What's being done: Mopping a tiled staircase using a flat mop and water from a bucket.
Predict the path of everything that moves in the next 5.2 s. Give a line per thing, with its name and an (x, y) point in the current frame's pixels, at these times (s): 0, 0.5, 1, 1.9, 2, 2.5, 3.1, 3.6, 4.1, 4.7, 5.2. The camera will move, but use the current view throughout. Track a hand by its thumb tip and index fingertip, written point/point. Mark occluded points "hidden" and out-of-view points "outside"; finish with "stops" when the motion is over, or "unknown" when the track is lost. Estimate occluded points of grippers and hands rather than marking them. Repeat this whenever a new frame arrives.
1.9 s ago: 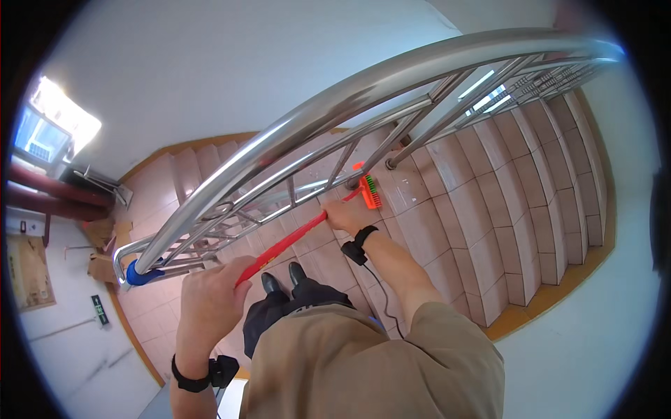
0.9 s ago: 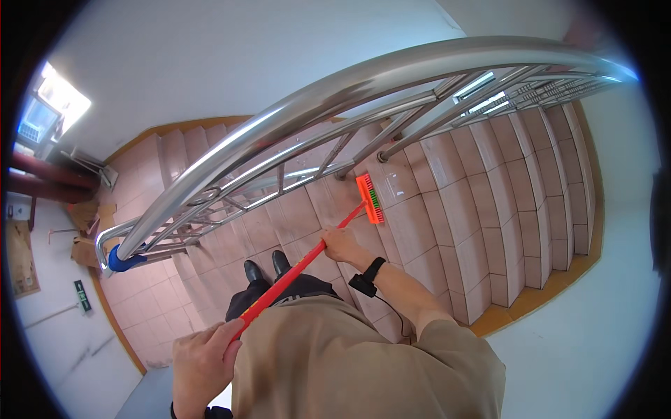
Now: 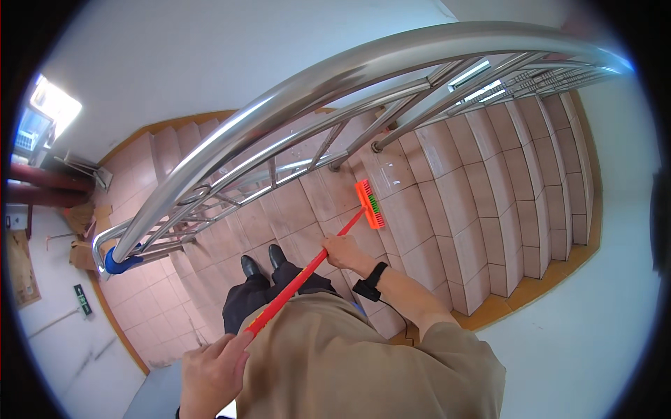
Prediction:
orange scrub brush with long red handle: (369, 204) (371, 214) (375, 219) (381, 230) (381, 230) (378, 245) (387, 267) (389, 275) (387, 281) (380, 269) (369, 236)
left hand: (246, 354)/(247, 338) (244, 338)/(245, 324) (239, 349)/(240, 335) (260, 358)/(265, 344) (258, 368)/(262, 354) (274, 384)/(279, 373) (279, 390)/(286, 383) (278, 401)/(285, 393) (290, 397)/(296, 390) (282, 385)/(289, 377) (261, 367)/(265, 355)
right hand: (327, 251)/(327, 249) (328, 255)/(328, 252) (330, 262)/(331, 259) (337, 267)/(337, 264) (336, 268)/(336, 267) (341, 278)/(341, 276) (345, 287)/(346, 285) (348, 295)/(348, 293) (351, 298)/(351, 295) (348, 284)/(347, 280) (334, 260)/(334, 257)

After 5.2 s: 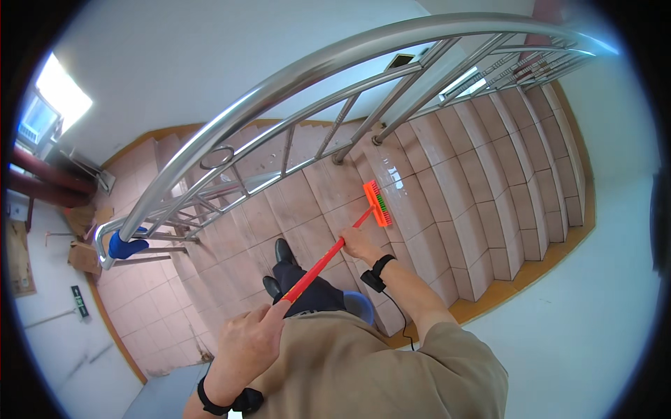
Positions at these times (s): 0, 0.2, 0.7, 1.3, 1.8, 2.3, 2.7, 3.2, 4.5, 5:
orange scrub brush with long red handle: (377, 203) (373, 183) (378, 168) (380, 168) (375, 160) (372, 149) (394, 195) (411, 222) (400, 237) (412, 254)
left hand: (280, 324)/(284, 308) (274, 299)/(278, 282) (249, 257)/(251, 237) (219, 214)/(223, 196) (210, 199)/(213, 187) (180, 187)/(186, 177) (218, 209)/(244, 187) (340, 249)/(342, 247) (321, 262)/(317, 262) (332, 277)/(326, 279)
right hand: (341, 243)/(341, 240) (333, 224)/(333, 222) (321, 214)/(322, 213) (308, 201)/(307, 200) (303, 195)/(303, 194) (292, 182)/(293, 182) (319, 219)/(321, 216) (336, 246)/(344, 238) (242, 346)/(253, 347) (247, 362)/(258, 364)

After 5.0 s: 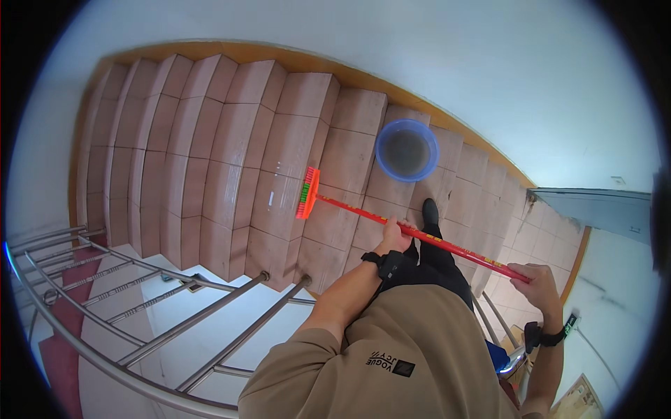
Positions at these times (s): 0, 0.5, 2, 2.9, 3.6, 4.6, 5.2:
orange scrub brush with long red handle: (308, 193) (313, 183) (349, 119) (327, 131) (341, 143) (368, 117) (402, 103)
left hand: (391, 216)/(397, 221) (390, 211)/(396, 215) (408, 163)/(413, 167) (425, 149)/(425, 152) (429, 150)/(434, 153) (466, 113)/(451, 100) (487, 99)/(482, 101)
right hand: (513, 282)/(511, 268) (508, 279)/(505, 267) (526, 213)/(521, 199) (538, 190)/(534, 178) (534, 182)/(525, 172) (532, 126)/(533, 134) (564, 110)/(566, 120)

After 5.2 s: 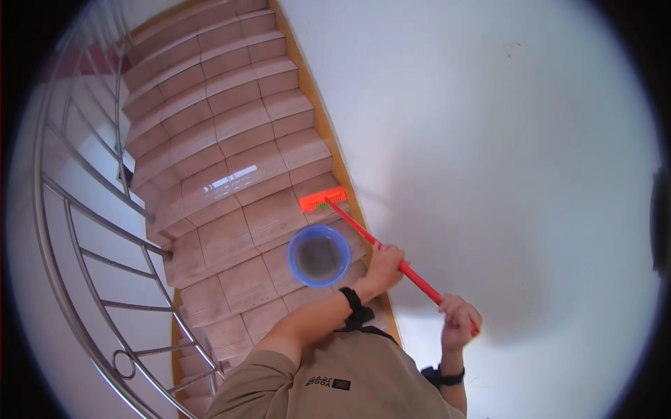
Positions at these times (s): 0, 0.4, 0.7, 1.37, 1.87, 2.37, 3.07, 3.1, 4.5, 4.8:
orange scrub brush with long red handle: (323, 199) (340, 200) (343, 191) (350, 189) (350, 190) (354, 193) (354, 198) (356, 201) (351, 197) (347, 189)
left hand: (405, 263)/(399, 262) (406, 256)/(397, 258) (400, 250)/(392, 250) (400, 255)/(394, 254) (400, 258)/(396, 256) (403, 264)/(398, 261) (398, 263)/(393, 261) (401, 266)/(396, 264) (396, 228)/(387, 230) (387, 220)/(379, 221)
right hand: (459, 310)/(454, 321) (468, 294)/(461, 305) (456, 286)/(450, 297) (463, 287)/(461, 300) (466, 290)/(462, 302) (469, 300)/(466, 311) (462, 295)/(457, 305) (468, 299)/(463, 309) (465, 246)/(456, 262) (449, 234)/(441, 250)

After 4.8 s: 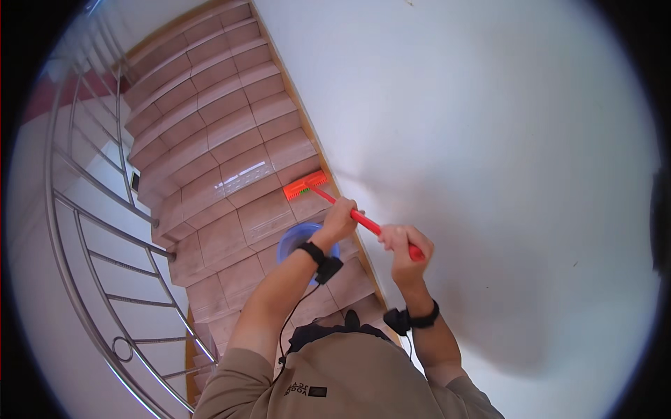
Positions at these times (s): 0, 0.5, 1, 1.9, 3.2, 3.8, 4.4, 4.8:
orange scrub brush with long red handle: (305, 185) (295, 186) (296, 202) (290, 207) (260, 213) (249, 229) (222, 241) (198, 249)
left hand: (362, 214)/(354, 216) (362, 226)/(356, 227) (378, 254)/(373, 253) (369, 266)/(364, 263) (343, 259)/(338, 257) (350, 268)/(344, 266) (326, 266)/(320, 266) (291, 280)/(285, 279)
right hand: (403, 228)/(394, 246) (397, 258)/(392, 273) (423, 304)/(418, 315) (418, 319)/(415, 329) (390, 304)/(392, 308) (406, 315)/(407, 317) (375, 317)/(377, 319) (333, 333)/(333, 334)

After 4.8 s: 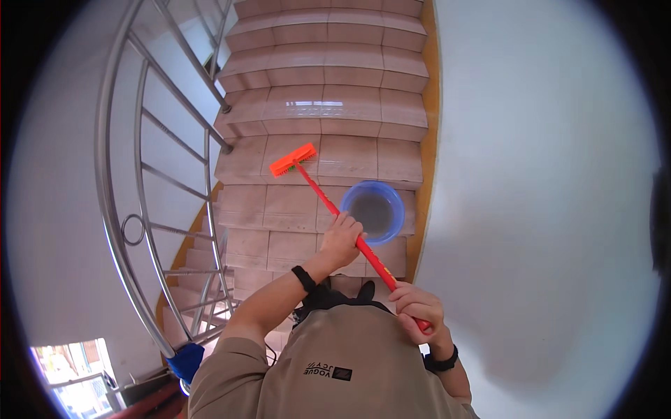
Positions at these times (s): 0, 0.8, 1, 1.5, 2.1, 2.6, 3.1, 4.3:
orange scrub brush with long red handle: (294, 159) (342, 162) (396, 170) (379, 166) (384, 166) (385, 168) (314, 158) (257, 166)
left hand: (364, 236)/(359, 233) (397, 262)/(394, 257) (432, 275)/(431, 268) (409, 270)/(408, 266) (410, 271)/(409, 265) (415, 273)/(414, 267) (370, 256)/(368, 251) (348, 240)/(344, 237)
right hand: (409, 315)/(409, 316) (429, 349)/(429, 350) (452, 358)/(447, 364) (438, 354)/(433, 360) (438, 356)/(436, 359) (445, 355)/(443, 358) (408, 341)/(408, 341) (385, 324)/(384, 324)

